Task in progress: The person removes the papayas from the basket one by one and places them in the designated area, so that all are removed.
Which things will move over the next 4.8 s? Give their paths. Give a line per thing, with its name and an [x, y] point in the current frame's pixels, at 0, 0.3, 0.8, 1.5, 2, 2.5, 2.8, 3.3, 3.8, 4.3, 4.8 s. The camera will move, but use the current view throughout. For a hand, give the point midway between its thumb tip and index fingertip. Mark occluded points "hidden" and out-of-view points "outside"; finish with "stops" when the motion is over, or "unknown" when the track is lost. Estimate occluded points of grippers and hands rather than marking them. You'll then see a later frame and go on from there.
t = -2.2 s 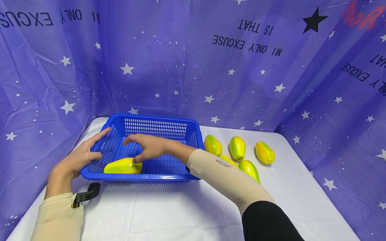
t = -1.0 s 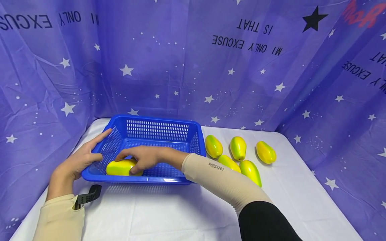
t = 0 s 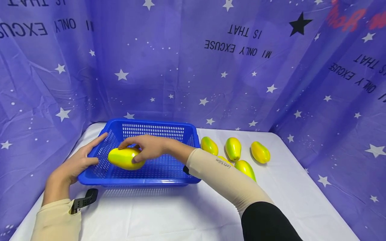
yellow-green papaya: [127, 159] [131, 154] [139, 146] [158, 140] [169, 140] [179, 141] [183, 142] [190, 143] [200, 144] [213, 146] [226, 148]
right hand: [124, 157] [128, 152] [137, 144] [157, 138] [170, 137] [180, 138] [184, 139] [192, 140] [202, 141] [215, 144] [228, 147]

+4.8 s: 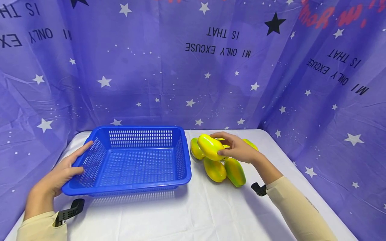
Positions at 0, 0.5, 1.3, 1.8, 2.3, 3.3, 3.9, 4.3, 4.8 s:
yellow-green papaya: [211, 147] [222, 150] [237, 153] [248, 158] [255, 166] [258, 173] stops
right hand: [214, 146] [224, 148] [241, 152] [252, 156] [260, 164] [260, 171] stops

